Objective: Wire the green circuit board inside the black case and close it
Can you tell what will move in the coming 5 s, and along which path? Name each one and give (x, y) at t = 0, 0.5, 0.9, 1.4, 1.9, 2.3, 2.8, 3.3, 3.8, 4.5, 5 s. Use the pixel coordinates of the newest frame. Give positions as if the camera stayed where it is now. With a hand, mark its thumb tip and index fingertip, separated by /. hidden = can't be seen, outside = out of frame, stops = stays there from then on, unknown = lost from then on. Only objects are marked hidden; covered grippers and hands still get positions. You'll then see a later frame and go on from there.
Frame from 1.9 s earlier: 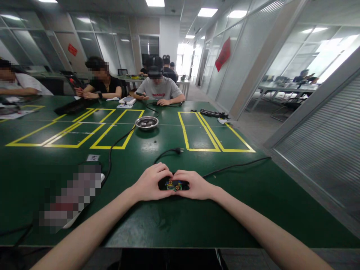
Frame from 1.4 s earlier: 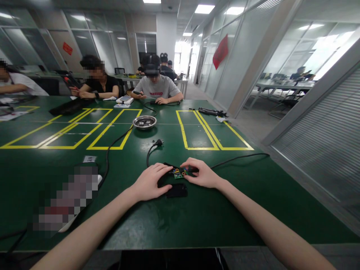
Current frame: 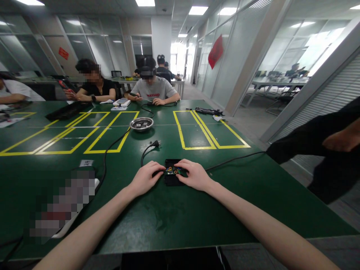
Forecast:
green circuit board with attached power cords: (173, 171) (173, 168) (174, 175) (174, 178) (174, 180) (174, 180) (175, 179) (174, 174) stops
left hand: (162, 172)/(165, 172) (161, 168)/(163, 169) (161, 173)/(163, 175) (160, 177)/(162, 178) (161, 180)/(163, 181) (161, 181)/(163, 181) (163, 180)/(163, 185) (162, 176)/(164, 177) (166, 185)/(170, 166) (164, 180)/(167, 170) (165, 179)/(164, 168)
right hand: (177, 175)/(172, 168) (188, 165)/(188, 168) (189, 171)/(191, 175) (188, 175)/(191, 179) (188, 177)/(191, 180) (188, 178)/(187, 179) (185, 179)/(192, 182) (184, 173)/(187, 175) (182, 166)/(177, 166) (181, 167)/(177, 158) (179, 169)/(176, 164)

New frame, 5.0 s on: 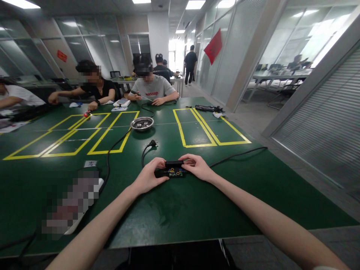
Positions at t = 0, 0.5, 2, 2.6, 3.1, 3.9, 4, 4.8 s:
black case lid: (174, 164) (174, 168) (175, 170) stops
left hand: (167, 177)/(166, 166) (167, 179)/(167, 167) (167, 178)/(170, 170) (169, 175)/(170, 171) (170, 175)/(171, 171) (174, 176)/(175, 167) (174, 177)/(176, 166) (171, 170)/(175, 168)
right hand: (181, 167)/(177, 162) (180, 170)/(178, 166) (182, 173)/(180, 169) (181, 178)/(177, 170) (179, 176)/(173, 171) (178, 175)/(175, 170) (178, 175)/(176, 170) (183, 169)/(172, 165)

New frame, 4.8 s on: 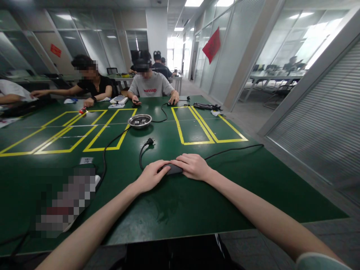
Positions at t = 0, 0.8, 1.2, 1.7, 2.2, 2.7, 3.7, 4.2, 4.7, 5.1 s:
green circuit board with attached power cords: hidden hidden hidden hidden hidden hidden (224, 138) (229, 136) (230, 136) (200, 147)
black case bottom half: (174, 172) (173, 171) (174, 173) (196, 141) (214, 138) (225, 135) (222, 140) (224, 139) (223, 140) (194, 152)
black case lid: (174, 169) (172, 167) (173, 169) (196, 137) (214, 135) (225, 133) (226, 132) (230, 134) (227, 134) (197, 145)
right hand: (180, 166)/(169, 162) (173, 171)/(170, 165) (173, 180)/(162, 166) (194, 143)/(193, 131) (210, 139)/(211, 131) (222, 137)/(226, 131) (229, 134)/(229, 133) (222, 137)/(225, 134) (224, 136)/(227, 134) (195, 152)/(195, 146)

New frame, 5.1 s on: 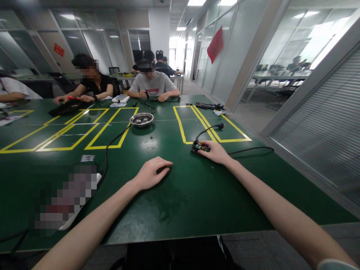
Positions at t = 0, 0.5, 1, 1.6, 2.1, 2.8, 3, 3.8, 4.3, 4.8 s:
green circuit board with attached power cords: (202, 147) (179, 168) (179, 168) (178, 165) (175, 165) (176, 164) (176, 171) (176, 168) stops
black case bottom half: (198, 151) (182, 181) (182, 181) (182, 181) (182, 181) (182, 181) (182, 181) (178, 171) stops
black case lid: (200, 145) (169, 172) (175, 156) stops
left hand: (168, 169)/(174, 166) (175, 180)/(174, 166) (171, 178)/(172, 165) (169, 169)/(171, 165) (166, 165)/(167, 166) (165, 163)/(165, 165) (165, 169)/(165, 172) (166, 168)/(169, 168) (166, 169)/(169, 169) (166, 169)/(166, 173)
right hand: (198, 152)/(198, 145) (178, 173)/(177, 164) (180, 179)/(181, 165) (177, 171)/(179, 163) (178, 170)/(176, 163) (186, 160)/(185, 163) (186, 167)/(185, 170) stops

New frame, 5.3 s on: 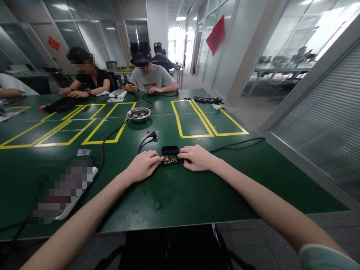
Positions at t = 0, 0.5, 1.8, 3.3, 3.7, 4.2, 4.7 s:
black case lid: (170, 150) (169, 150) (169, 152) (170, 159) (164, 157) (168, 160) (168, 159)
left hand: (160, 162)/(162, 163) (164, 169)/(165, 151) (164, 166)/(165, 149) (168, 165)/(169, 157) (168, 161)/(168, 158) (168, 166)/(167, 158) (168, 164)/(166, 161)
right hand: (183, 162)/(181, 162) (178, 153)/(172, 150) (177, 155)/(172, 147) (172, 165)/(166, 158) (174, 163)/(164, 160) (171, 165)/(169, 160) (170, 165)/(168, 159)

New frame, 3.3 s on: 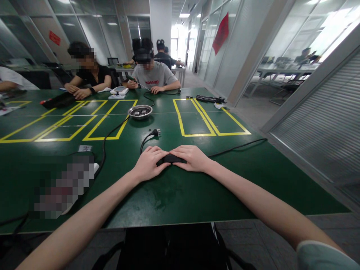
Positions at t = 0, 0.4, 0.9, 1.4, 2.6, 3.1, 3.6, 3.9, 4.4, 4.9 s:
black case bottom half: (172, 161) (166, 158) (171, 161) (170, 160) (177, 161) (179, 149) (226, 122) (224, 131) stops
black case lid: (172, 157) (166, 155) (170, 158) (170, 157) (177, 158) (179, 146) (227, 119) (224, 129) (228, 130) (229, 127)
left hand: (170, 163)/(170, 155) (169, 159)/(169, 156) (170, 164)/(168, 156) (169, 162)/(167, 159) (168, 163)/(175, 155) (166, 160)/(169, 145) (166, 163)/(172, 155) (166, 164)/(171, 156) (165, 165)/(172, 157) (166, 166)/(172, 159)
right hand: (173, 163)/(167, 156) (175, 161)/(165, 158) (173, 163)/(170, 158) (171, 163)/(169, 158) (175, 151)/(178, 153) (178, 152)/(179, 148) (220, 123)/(227, 123) (222, 133)/(225, 130) (222, 132)/(227, 129) (234, 126)/(237, 125)

